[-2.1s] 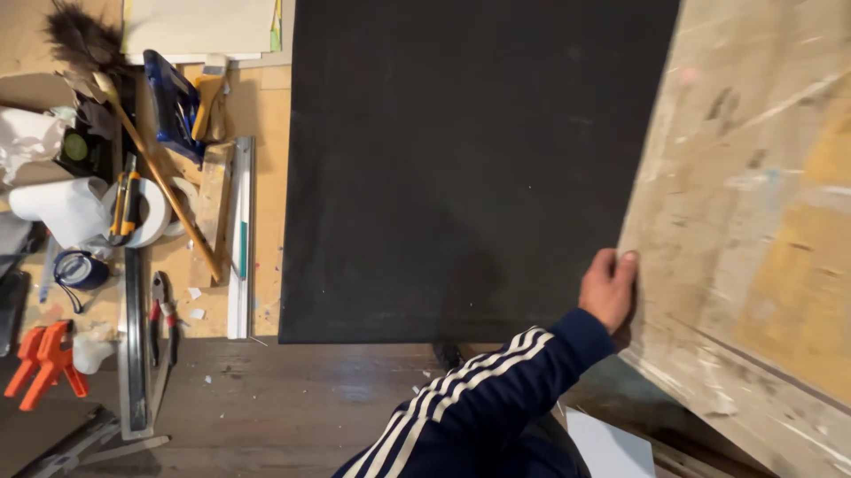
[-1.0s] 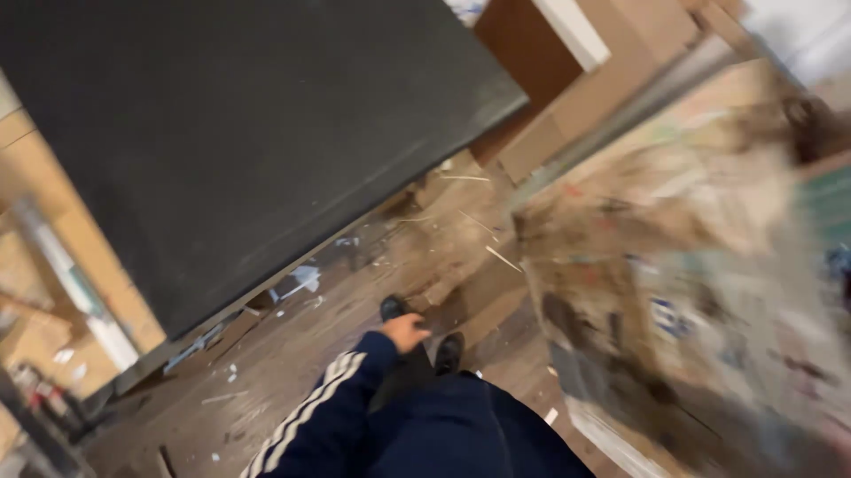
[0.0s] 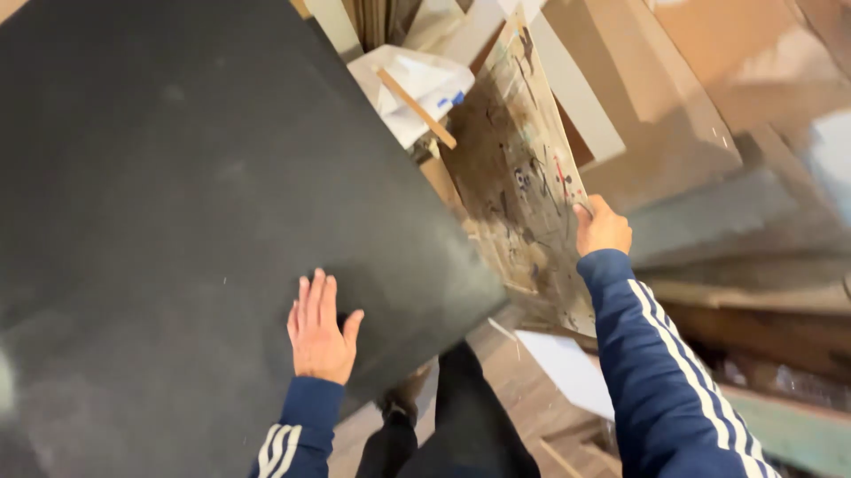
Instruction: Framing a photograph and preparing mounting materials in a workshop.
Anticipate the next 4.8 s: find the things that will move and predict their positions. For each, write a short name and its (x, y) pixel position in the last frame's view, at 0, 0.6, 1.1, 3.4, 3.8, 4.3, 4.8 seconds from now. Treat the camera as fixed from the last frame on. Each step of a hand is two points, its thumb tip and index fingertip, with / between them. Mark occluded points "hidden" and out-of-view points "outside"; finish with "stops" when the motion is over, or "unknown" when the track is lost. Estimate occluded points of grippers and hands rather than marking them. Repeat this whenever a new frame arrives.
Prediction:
paint-stained board: (521, 186) (581, 137) (620, 135) stops
large black sheet: (199, 232) (199, 232) (199, 232) (110, 266) (226, 268) (209, 231) (209, 231)
left hand: (359, 314)/(331, 280) (358, 369)/(332, 330) (332, 370)/(308, 334) outside outside (106, 470)/(72, 462) (68, 370)/(33, 352)
right hand: (579, 207)/(589, 205) (651, 156)/(650, 152) (520, 276)/(512, 279) unknown

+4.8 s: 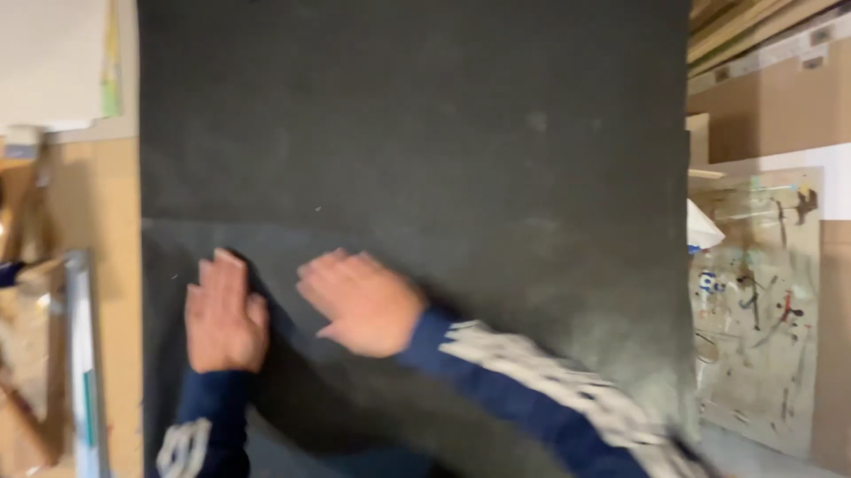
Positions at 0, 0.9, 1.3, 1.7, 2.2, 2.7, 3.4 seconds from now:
left hand: (250, 298)/(222, 259) (227, 258)/(186, 220) (223, 256)/(178, 217) (170, 275)/(137, 239) (185, 267)/(163, 234) (221, 256)/(201, 221) (225, 257)/(201, 219)
right hand: (342, 319)/(331, 265) (357, 84)/(375, 27) (600, 83)/(638, 65) (218, 131)/(209, 66) (253, 338)/(243, 320) (190, 77)/(196, 15) (323, 25)/(320, 8)

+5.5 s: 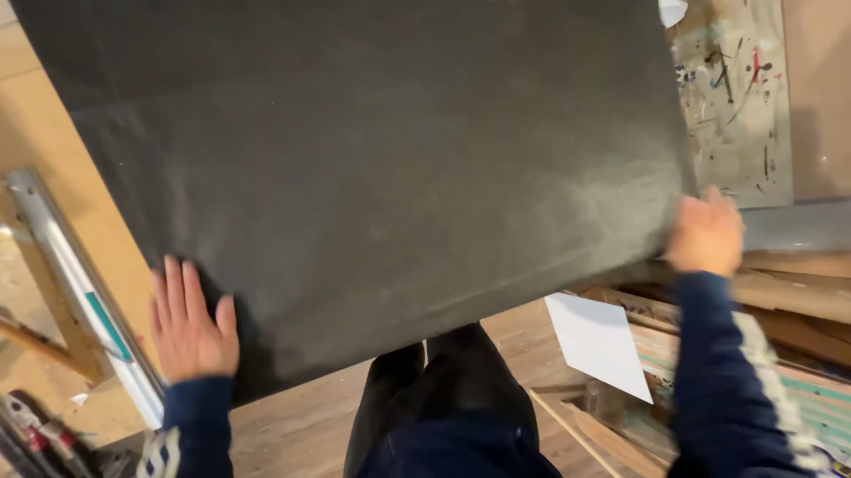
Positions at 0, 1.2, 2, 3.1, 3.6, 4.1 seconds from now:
left hand: (228, 300)/(187, 266) (444, 460)/(443, 457) (469, 451)/(473, 439) outside outside outside
right hand: (671, 226)/(686, 207) outside outside outside outside outside

